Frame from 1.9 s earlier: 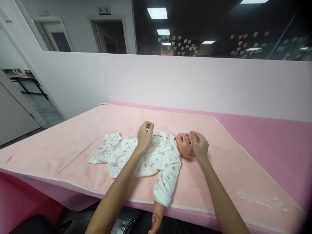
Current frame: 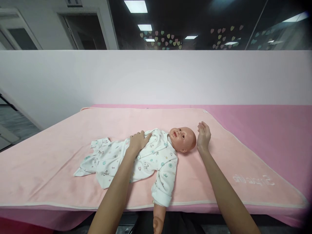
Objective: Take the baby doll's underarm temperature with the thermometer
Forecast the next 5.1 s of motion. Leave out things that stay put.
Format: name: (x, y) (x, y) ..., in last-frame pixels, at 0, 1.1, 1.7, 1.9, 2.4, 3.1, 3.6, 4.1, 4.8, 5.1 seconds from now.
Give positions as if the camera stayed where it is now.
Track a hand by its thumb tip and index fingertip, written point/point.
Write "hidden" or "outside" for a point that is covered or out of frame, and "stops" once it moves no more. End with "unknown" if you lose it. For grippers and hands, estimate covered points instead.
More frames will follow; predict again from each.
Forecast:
left hand: (151, 133)/(145, 137) (151, 134)/(145, 135) (168, 143)/(168, 141) (157, 130)/(158, 134) (154, 129)/(156, 132) (146, 131)/(143, 129) (148, 133)/(142, 140) (148, 134)/(142, 136) (147, 133)/(144, 137) (142, 135)/(142, 139)
right hand: (200, 126)/(201, 122) (186, 131)/(184, 126) (186, 130)/(184, 126) (195, 126)/(193, 124) (194, 127)/(201, 119) (186, 130)/(184, 126) (188, 129)/(185, 127) (194, 128)/(191, 127) (187, 130)/(185, 126) (186, 130)/(185, 126)

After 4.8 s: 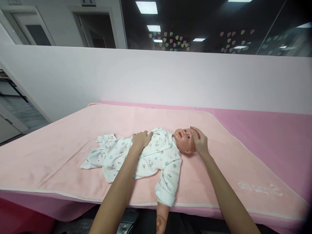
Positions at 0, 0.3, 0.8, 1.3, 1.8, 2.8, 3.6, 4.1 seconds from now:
left hand: (152, 132)/(148, 135) (147, 133)/(147, 137) (147, 133)/(146, 133) (147, 131)/(146, 136) (146, 131)/(146, 136) (163, 131)/(164, 131) (153, 126)/(153, 125) (173, 144)/(174, 143)
right hand: (193, 132)/(191, 128) (192, 132)/(191, 128) (193, 132)/(191, 128) (206, 133)/(202, 133) (194, 131)/(192, 128) (196, 132)/(193, 128) (160, 132)/(163, 137) (196, 103)/(187, 108)

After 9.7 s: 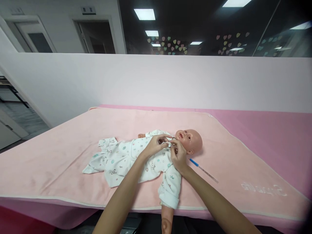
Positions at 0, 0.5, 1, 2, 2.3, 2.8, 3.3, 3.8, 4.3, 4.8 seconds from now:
left hand: (170, 144)/(173, 138) (168, 144)/(173, 137) (167, 144)/(172, 139) (160, 145)/(161, 142) (160, 145)/(161, 141) (157, 144)/(158, 145) (152, 157)/(148, 161) (144, 147)/(142, 146) (160, 152)/(162, 143) (160, 151)/(161, 145)
right hand: (173, 146)/(170, 143) (170, 146)/(170, 142) (170, 147)/(168, 144) (168, 148)/(162, 146) (162, 149)/(157, 145) (164, 152)/(160, 152) (165, 151)/(159, 149) (162, 151)/(160, 149) stops

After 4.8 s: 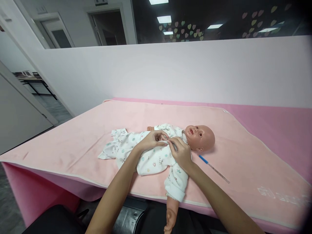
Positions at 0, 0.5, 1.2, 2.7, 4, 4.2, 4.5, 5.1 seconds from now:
left hand: (168, 145)/(169, 138) (167, 146)/(168, 140) (168, 146)/(169, 139) (167, 143)/(165, 142) (154, 153)/(155, 149) (155, 152)/(155, 149) stops
right hand: (171, 142)/(168, 141) (170, 143)/(167, 142) (170, 142)/(167, 142) (174, 140)/(170, 138) (175, 140)/(171, 138) (168, 144)/(162, 140) (156, 146)/(155, 142) (157, 147)/(156, 146)

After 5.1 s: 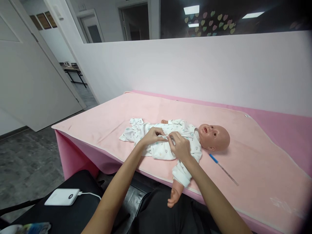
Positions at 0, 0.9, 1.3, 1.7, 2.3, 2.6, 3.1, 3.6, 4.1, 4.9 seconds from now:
thermometer with blue tip: (222, 168) (222, 168) (222, 168) (220, 165) (233, 162) (221, 161) (258, 136) (230, 138) (216, 145) (221, 164)
left hand: (168, 140)/(166, 139) (158, 133)/(157, 132) (169, 139)/(170, 136) (169, 140)/(170, 135) (161, 127)/(162, 129) (162, 129)/(163, 131) (162, 129)/(164, 130) (162, 129)/(163, 131) (162, 129)/(163, 131) (193, 135)/(194, 132)
right hand: (170, 137)/(169, 137) (172, 136)/(171, 135) (172, 136)/(170, 136) (216, 163)/(217, 158) (244, 160)/(244, 165) (230, 154)/(232, 162) (238, 137)/(251, 157) (241, 136)/(253, 159) (238, 140)/(247, 162) (238, 165)/(236, 176)

